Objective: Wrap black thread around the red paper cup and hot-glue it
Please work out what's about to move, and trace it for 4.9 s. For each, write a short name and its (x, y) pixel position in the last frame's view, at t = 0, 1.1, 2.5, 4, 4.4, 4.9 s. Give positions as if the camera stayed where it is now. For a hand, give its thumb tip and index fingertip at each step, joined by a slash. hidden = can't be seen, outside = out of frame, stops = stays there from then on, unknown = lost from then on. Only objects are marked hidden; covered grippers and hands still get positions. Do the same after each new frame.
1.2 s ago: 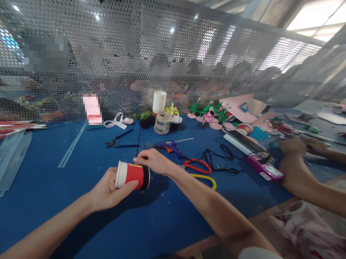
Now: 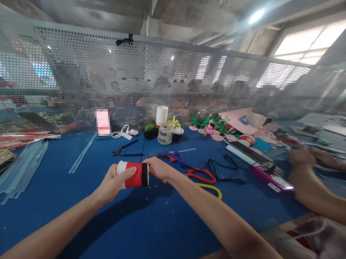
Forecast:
blue hot glue gun: (172, 156) (172, 156) (172, 156) (159, 173) (159, 176) (159, 178)
left hand: (138, 171)/(133, 179) (140, 173)/(141, 175) (141, 173)/(137, 182) (136, 169)/(133, 176) (136, 169)/(134, 174) (136, 168)/(135, 174)
right hand: (146, 171)/(145, 174) (147, 160)/(149, 168) (163, 158)/(161, 150) (159, 178)/(159, 180) (160, 179)/(161, 183) (161, 181)/(162, 186)

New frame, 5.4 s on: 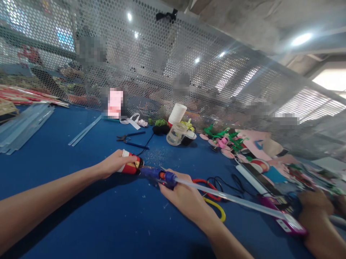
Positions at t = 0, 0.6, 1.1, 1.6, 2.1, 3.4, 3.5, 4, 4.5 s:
blue hot glue gun: (162, 177) (166, 169) (166, 169) (166, 169) (168, 170) (162, 175) (162, 175) (166, 170) (166, 167)
left hand: (140, 159)/(135, 165) (142, 164)/(130, 169) (141, 165)/(130, 170) (141, 164)/(130, 169) (141, 165)/(129, 170) (139, 160)/(131, 166) (139, 160)/(132, 166) (141, 162)/(130, 168) (142, 168)/(131, 172)
right hand: (164, 181)/(164, 186) (164, 174)/(166, 181) (164, 174)/(167, 182) (166, 174)/(169, 183) (166, 175)/(171, 185) (165, 181)/(166, 187) (165, 181)/(166, 187) (166, 176)/(167, 182) (164, 173)/(168, 181)

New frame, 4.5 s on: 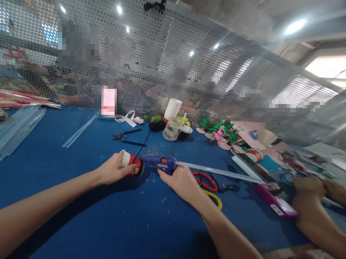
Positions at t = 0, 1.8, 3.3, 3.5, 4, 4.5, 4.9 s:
red paper cup: (132, 164) (138, 170) (142, 175) (141, 175) (141, 175) (141, 176) (135, 165)
blue hot glue gun: (162, 163) (174, 155) stops
black thread: (145, 140) hidden (155, 146) (154, 145) (154, 146) (154, 146) (153, 143)
left hand: (138, 166)/(128, 171) (144, 173)/(137, 181) (146, 179)/(140, 185) (145, 179)/(140, 184) (145, 180)/(138, 185) (145, 178)/(143, 182) (141, 158)/(139, 163)

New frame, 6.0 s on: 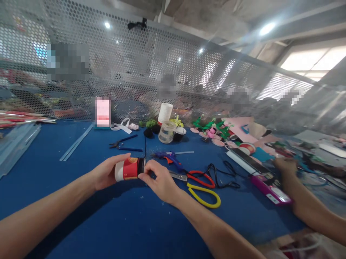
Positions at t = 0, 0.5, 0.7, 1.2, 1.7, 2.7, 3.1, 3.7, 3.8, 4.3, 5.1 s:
red paper cup: (130, 169) (133, 173) (132, 178) (129, 169) stops
blue hot glue gun: (170, 158) (170, 158) (170, 158) (168, 157) (166, 147) (163, 172) (162, 174) (161, 177) (161, 177) (161, 179) (163, 176)
black thread: (145, 149) (144, 149) (136, 148) stops
left hand: (133, 156)/(139, 162) (140, 169)/(134, 178) (142, 172)/(135, 181) (136, 164)/(124, 173) (135, 165)/(122, 172) (134, 161)/(126, 171) (133, 161)/(125, 172) (133, 161)/(128, 171) (133, 161)/(128, 171) (133, 160)/(130, 170) (133, 163)/(126, 172)
right hand: (140, 173)/(147, 177) (150, 163)/(144, 160) (144, 173)/(135, 166) (175, 155)/(175, 156) (168, 159)/(168, 156) (157, 179)/(161, 187) (159, 178)/(158, 180) (161, 181)/(160, 186) (161, 181)/(159, 185) (162, 183)/(157, 185) (161, 180)/(158, 180)

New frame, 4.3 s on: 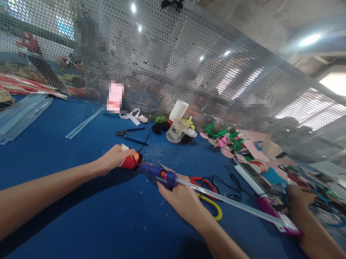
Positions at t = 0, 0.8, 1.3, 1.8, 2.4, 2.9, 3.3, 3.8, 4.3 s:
blue hot glue gun: (162, 176) (165, 173) (166, 169) (166, 167) (168, 169) (168, 170) (164, 174) (165, 173) (167, 167)
left hand: (138, 151)/(133, 160) (138, 154)/(128, 161) (137, 157)/(127, 163) (138, 160)/(126, 164) (139, 158)/(127, 164) (138, 155)/(127, 162) (137, 152)/(127, 161) (139, 153)/(128, 162) (138, 159)/(125, 164)
right hand: (163, 180)/(158, 181) (163, 177)/(160, 176) (162, 175)/(161, 176) (163, 173)/(162, 181) (162, 176)/(163, 184) (163, 177)/(163, 183) (162, 179)/(162, 185) (164, 178)/(162, 182) (162, 174)/(161, 180)

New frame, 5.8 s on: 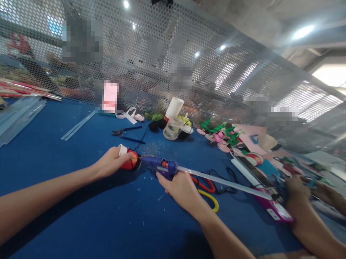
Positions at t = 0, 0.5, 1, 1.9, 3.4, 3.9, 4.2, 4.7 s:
red paper cup: (129, 159) (130, 159) (131, 160) (136, 165) (137, 169) (138, 168) (137, 167) (135, 162)
blue hot glue gun: (163, 166) (161, 161) (173, 147) (181, 157) stops
black thread: (143, 137) (143, 137) (143, 137) (148, 139) (152, 141) (150, 140) stops
left hand: (135, 155)/(124, 163) (135, 157)/(123, 164) (135, 157)/(122, 164) (141, 160)/(129, 168) (144, 167)/(130, 176) (143, 169)/(131, 177) (142, 167)/(131, 175) (141, 161)/(135, 166)
right hand: (160, 172)/(161, 182) (157, 168)/(159, 174) (170, 150)/(169, 156) (142, 144)/(142, 149) (149, 147)/(151, 155) (146, 150)/(148, 157) (145, 151)/(148, 159) (152, 145)/(152, 153)

